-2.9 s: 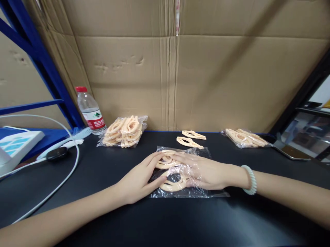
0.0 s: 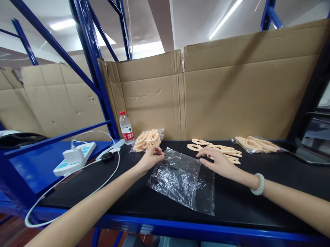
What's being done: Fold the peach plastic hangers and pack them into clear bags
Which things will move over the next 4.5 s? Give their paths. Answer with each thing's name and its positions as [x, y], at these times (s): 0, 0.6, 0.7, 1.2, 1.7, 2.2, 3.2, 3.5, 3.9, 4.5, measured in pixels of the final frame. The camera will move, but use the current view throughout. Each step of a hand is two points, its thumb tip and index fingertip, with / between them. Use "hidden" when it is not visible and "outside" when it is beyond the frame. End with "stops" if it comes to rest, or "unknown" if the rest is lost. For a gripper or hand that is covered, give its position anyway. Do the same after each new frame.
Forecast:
clear plastic bag: [181, 178] [158, 137] [155, 130] [146, 134] [145, 138] stops
peach folding hanger: [227, 159] [227, 159] [227, 159] [227, 159] [212, 152] [204, 151] [194, 162] [196, 160] [196, 170] [191, 175]
left hand: [166, 156]/[161, 152] [147, 122]/[144, 121] [142, 118]/[141, 117] [141, 123]/[139, 121] [186, 167]/[188, 163] [185, 171]/[188, 167] [188, 156]/[185, 156] [181, 150]/[177, 151] [190, 152]/[194, 159] [201, 170]/[200, 173]
right hand: [201, 159]/[198, 159] [211, 146]/[208, 147] [211, 146]/[209, 147] [219, 141]/[216, 141] [202, 156]/[200, 144] [204, 157]/[204, 155] [204, 158]/[204, 158] [211, 150]/[212, 151] [204, 163]/[205, 160] [200, 163]/[200, 163]

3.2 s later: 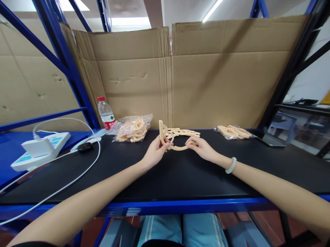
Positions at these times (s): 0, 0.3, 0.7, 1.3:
peach folding hanger: [176, 147] [178, 145] [177, 154] [172, 158]
left hand: [172, 143]/[169, 143] [166, 138]/[162, 139] [173, 139]/[178, 146] [183, 155]/[182, 158]
right hand: [188, 145]/[187, 145] [194, 137]/[195, 138] [187, 149]/[188, 146] [183, 149]/[183, 149]

